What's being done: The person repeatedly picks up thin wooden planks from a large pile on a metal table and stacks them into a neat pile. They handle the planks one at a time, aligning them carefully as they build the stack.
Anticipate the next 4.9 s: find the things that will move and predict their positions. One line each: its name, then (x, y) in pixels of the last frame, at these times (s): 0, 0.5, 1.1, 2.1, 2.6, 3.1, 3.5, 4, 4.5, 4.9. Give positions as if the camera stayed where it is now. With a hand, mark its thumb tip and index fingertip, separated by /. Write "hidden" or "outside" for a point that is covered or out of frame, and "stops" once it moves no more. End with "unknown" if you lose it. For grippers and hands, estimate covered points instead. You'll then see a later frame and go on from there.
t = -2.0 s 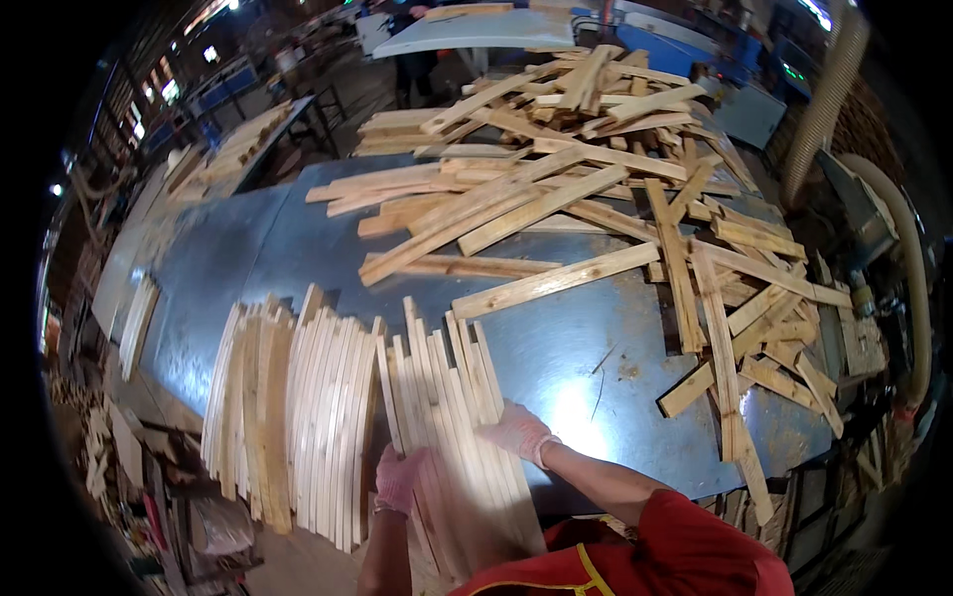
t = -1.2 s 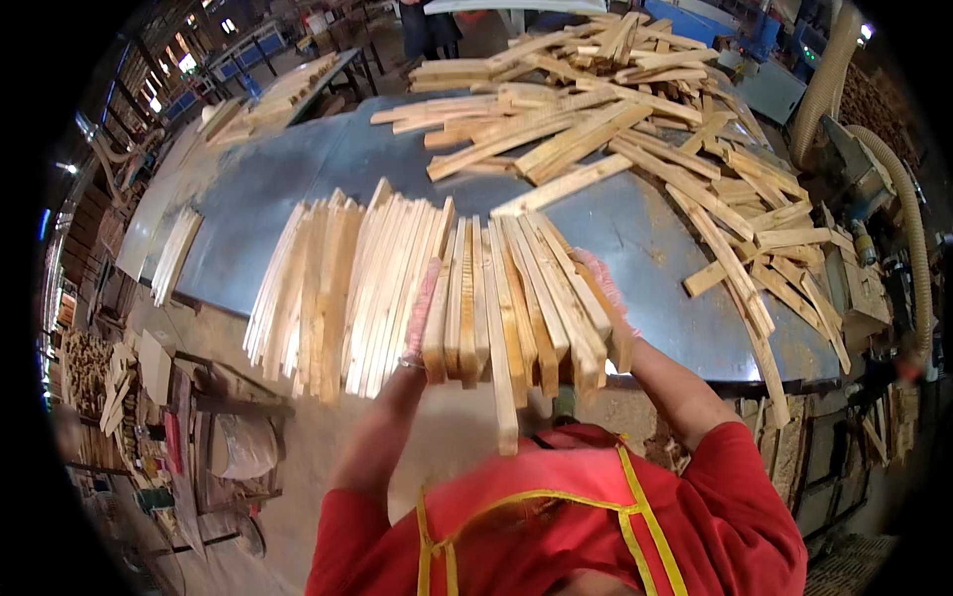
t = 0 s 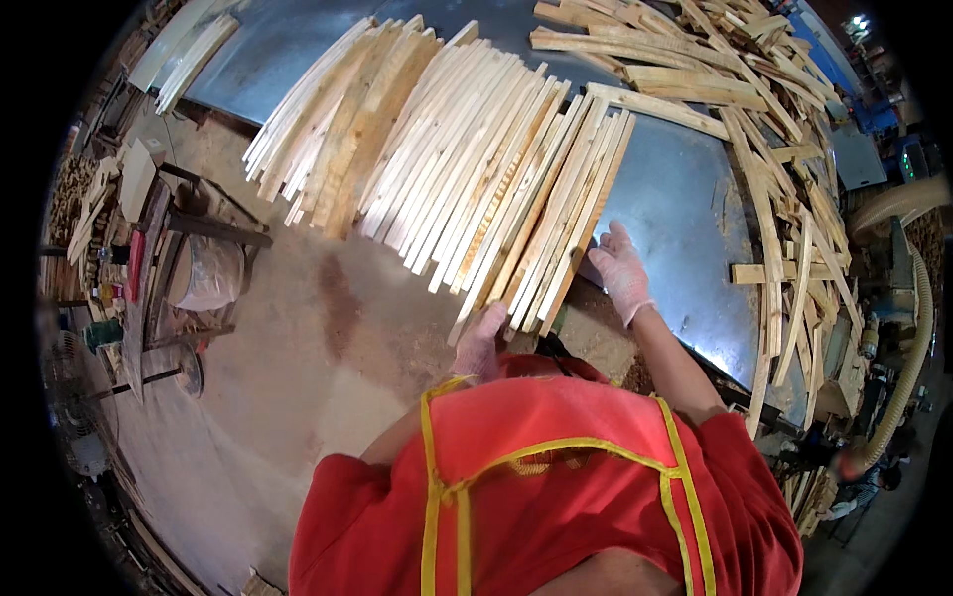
bundle of pale wooden planks: (539, 209) (529, 192) stops
wide tan wooden plank: (588, 221) (613, 205) (637, 152) stops
small bunch of brown planks: hidden hidden (578, 227) (579, 201) (591, 207) (592, 206) (587, 207) (572, 187) (587, 157) (530, 116)
thin brown-edged plank: hidden hidden hidden (505, 176) (505, 176) (527, 135) (519, 139) (524, 125) (524, 134) (479, 95)
left hand: (500, 299)/(506, 301) (471, 359)/(475, 343) (519, 316)/(530, 323) (431, 306)/(425, 312) (467, 297)/(470, 294) (496, 206)/(489, 222) (485, 328)/(459, 309) (485, 222)/(455, 192) (482, 221)/(463, 192) (455, 219)/(438, 204)
right hand: (589, 250)/(608, 222) (590, 247)/(624, 212) (551, 282)/(582, 257) (542, 243)/(583, 224) (559, 249)/(591, 223) (559, 249)/(593, 227) (556, 252)/(588, 229) (539, 247)/(579, 228) (557, 225)/(588, 212) (500, 183)/(534, 166)

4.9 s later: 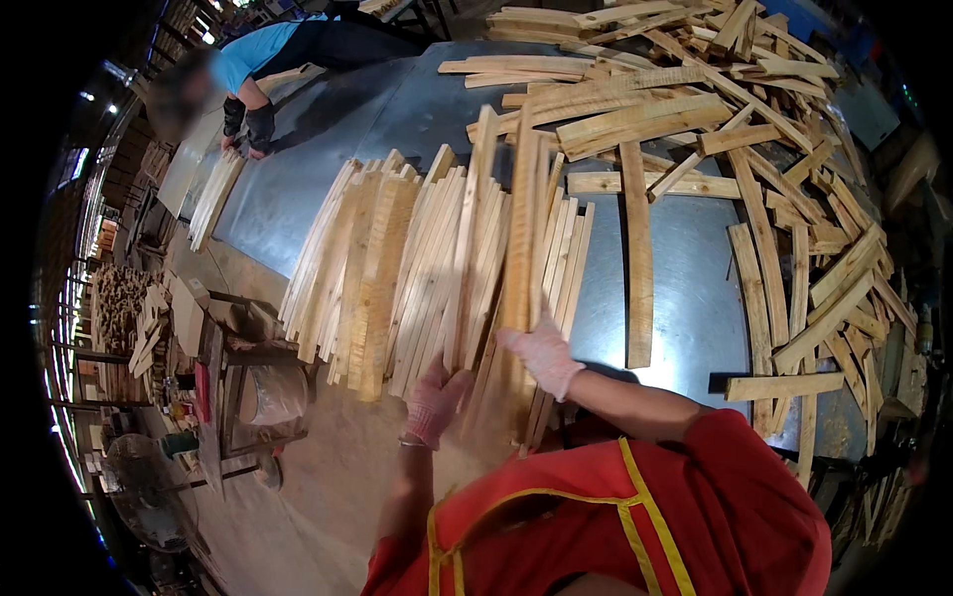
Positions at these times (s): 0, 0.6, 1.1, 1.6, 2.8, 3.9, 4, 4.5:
bundle of pale wooden planks: (548, 305) (551, 310) (512, 297) (443, 246) (369, 245) stops
wide tan wooden plank: (637, 253) (637, 253) (637, 253) (637, 253) (632, 210) (304, 166) (321, 221) hidden
small bunch of brown planks: (521, 253) (509, 299) hidden hidden hidden hidden hidden hidden
thin brown-edged plank: (471, 238) (468, 265) hidden hidden hidden hidden hidden hidden
left hand: (471, 373)/(457, 355) (459, 340)/(429, 293) (438, 325)/(417, 287) (376, 292)/(359, 258) (402, 166)/(391, 165) (314, 78)/(314, 76) (339, 164)/(338, 167) (386, 225)/(382, 193)
right hand: (499, 342)/(536, 302) (563, 334)/(605, 311) (526, 329)/(558, 312) (445, 282)/(472, 285) (623, 279)/(644, 267) (378, 303)/(401, 289) (402, 302)/(425, 286) (767, 394)/(777, 407)

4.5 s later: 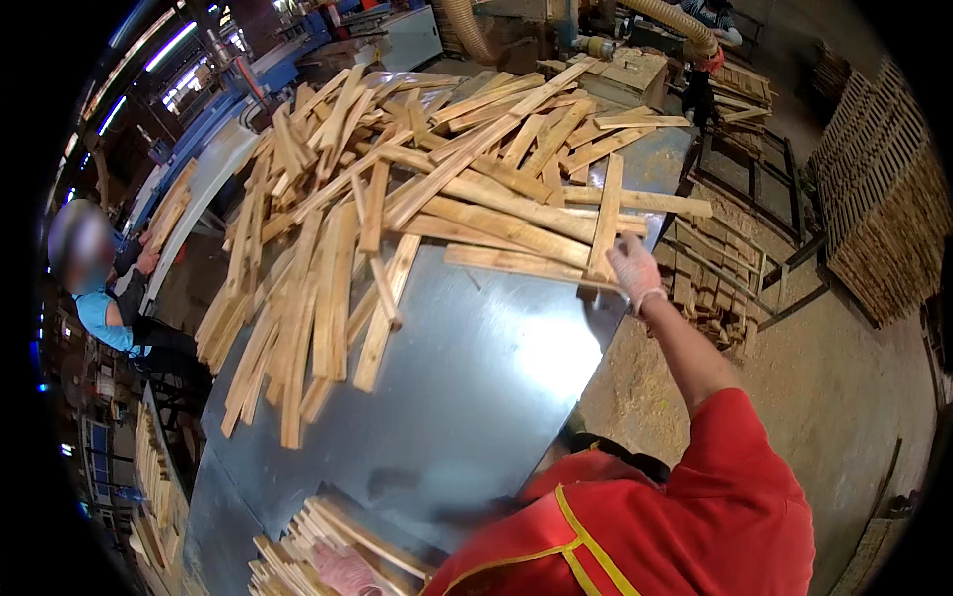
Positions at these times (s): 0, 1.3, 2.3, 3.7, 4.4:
tan wooden plank: hidden (363, 322) (344, 322) (444, 411) (472, 336)
tan wooden plank: hidden (384, 410) (384, 410) (374, 408) (386, 378)
long wooden plank: (521, 223) (437, 417) (429, 420) (411, 315) hidden
pale wooden plank: (529, 265) (456, 437) (444, 451) (439, 435) (439, 435)
left hand: (349, 548)/(318, 538) (468, 510)/(441, 500) (469, 494)/(446, 485) (421, 486)/(386, 478) (398, 466)/(366, 446)
right hand: (607, 253)/(622, 241) (465, 484)/(467, 435) (435, 330)/(398, 296) (501, 392)/(474, 369) (503, 359)/(500, 352)

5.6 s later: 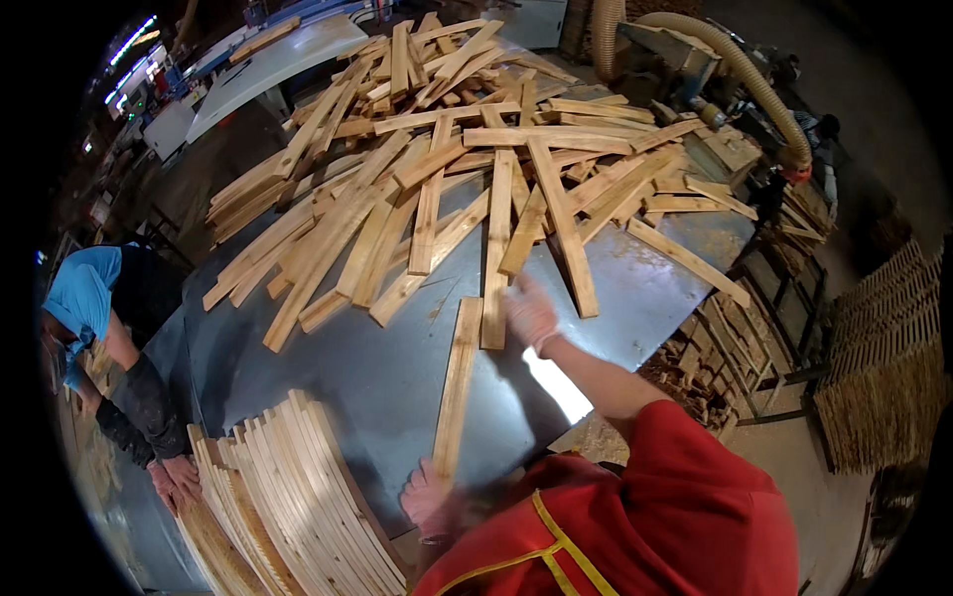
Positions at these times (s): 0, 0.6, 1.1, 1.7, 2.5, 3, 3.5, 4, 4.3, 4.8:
pale wooden plank: (457, 390) (421, 390) (366, 432) (382, 422) (343, 489) hidden hidden hidden hidden hidden
pale wooden plank: (497, 246) (471, 289) (388, 414) (398, 414) (362, 477) hidden hidden hidden hidden hidden
yellowish wooden plank: (527, 226) (515, 226) (438, 383) (442, 381) (446, 377) (359, 450) (370, 464) hidden hidden hidden
pale wooden plank: hidden hidden hidden hidden (552, 190) (552, 190) (522, 196) (510, 261) (491, 329) (391, 444)
dark-edged wooden plank: hidden hidden hidden hidden hidden hidden (557, 161) (532, 243) (499, 279) (453, 391)
light yellow wooden plank: hidden hidden hidden hidden hidden hidden hidden (525, 289) (525, 289) (497, 356)
left hand: (458, 487)/(430, 475) (437, 496)/(434, 484) (419, 497)/(414, 478) (426, 487)/(385, 476) (439, 471)/(405, 453) (382, 491)/(353, 472) (496, 433)/(472, 399) (546, 389)/(504, 360) (508, 423)/(476, 394) (436, 526)/(408, 506)
right hand: (500, 304)/(511, 289) (479, 294)/(469, 286) (451, 490)/(450, 483) (470, 416)/(457, 399) (474, 462)/(475, 442) (529, 356)/(528, 337) (497, 210)/(502, 184) (507, 357)/(504, 345) (505, 340)/(508, 321) (488, 410)/(474, 387)

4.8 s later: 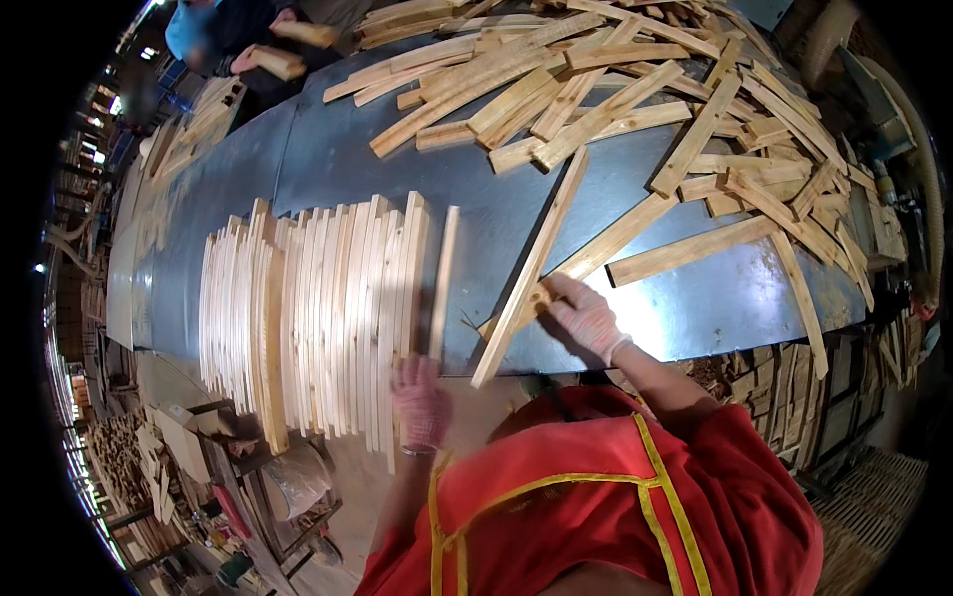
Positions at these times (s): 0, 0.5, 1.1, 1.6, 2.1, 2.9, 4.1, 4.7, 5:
pale wooden plank: (444, 286) (424, 317) (424, 317) hidden hidden hidden hidden hidden hidden
dark-edged wooden plank: (532, 265) (571, 237) (516, 282) (420, 314) (437, 315) hidden hidden hidden hidden
light yellow wooden plank: (588, 261) (599, 247) (525, 285) (431, 312) (451, 318) hidden hidden hidden hidden
tan wooden plank: (692, 249) (692, 249) (692, 249) (690, 258) (643, 299) (451, 318) hidden hidden hidden
short wooden plank: hidden hidden hidden (798, 224) (791, 181) (518, 294) (446, 294) hidden hidden
tan wooden plank: hidden hidden hidden hidden hidden hidden (749, 185) (650, 259) (642, 257)
left hand: (438, 387)/(424, 354) (544, 345)/(527, 299) (521, 378)/(513, 366) (432, 371)/(402, 341) (585, 355)/(579, 309) (527, 399)/(513, 375) (519, 352)/(490, 318) (517, 338)/(497, 305) (591, 337)/(574, 295)
right hand: (554, 303)/(552, 275) (607, 218)/(633, 194) (520, 333)/(518, 316) (665, 288)/(657, 263) (780, 239)/(796, 232) (513, 325)/(522, 305) (660, 225)/(664, 205) (594, 310)/(580, 285) (726, 232)/(745, 202)

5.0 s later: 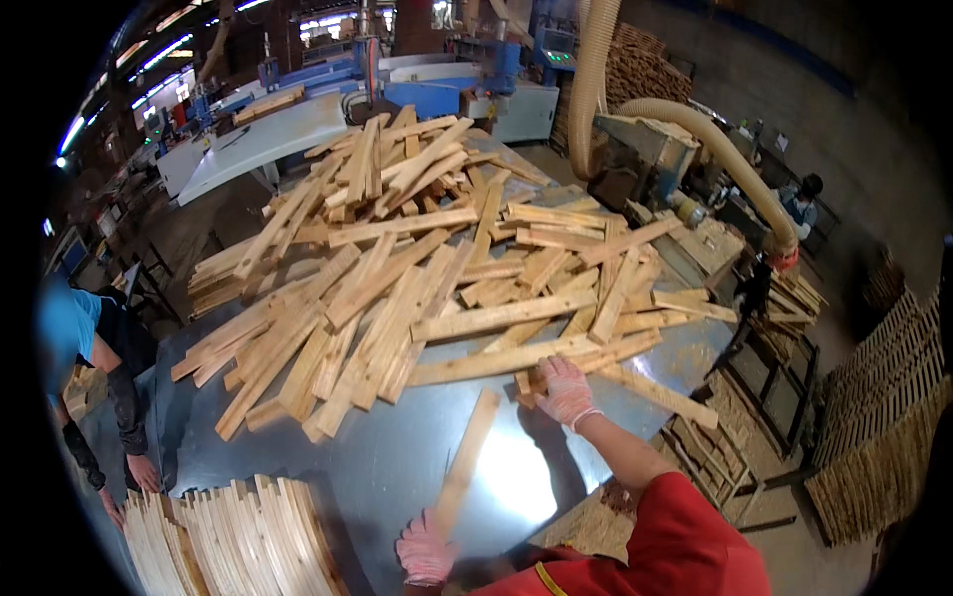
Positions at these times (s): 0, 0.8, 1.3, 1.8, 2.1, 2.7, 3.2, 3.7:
tan wooden plank: (465, 462) (349, 527) (330, 567) hidden hidden hidden hidden hidden
knotty wooden plank: (503, 361) (452, 459) (361, 542) (332, 546) (330, 551) hidden hidden hidden
pale wooden plank: hidden (503, 322) (503, 322) (459, 381) (453, 407) (354, 517) (339, 564) (325, 550)
left hand: (457, 545)/(425, 517) outside/(364, 587) (385, 588)/(379, 580) outside/(347, 591) outside/(343, 594) outside/(370, 576) outside/(343, 582) (379, 448)/(348, 421)
right hand: (530, 399)/(535, 361) (500, 490)/(507, 481) (384, 570)/(383, 573) (455, 423)/(454, 390) (455, 433)/(443, 398) (362, 556)/(367, 531) (508, 446)/(515, 430) (579, 378)/(575, 380)

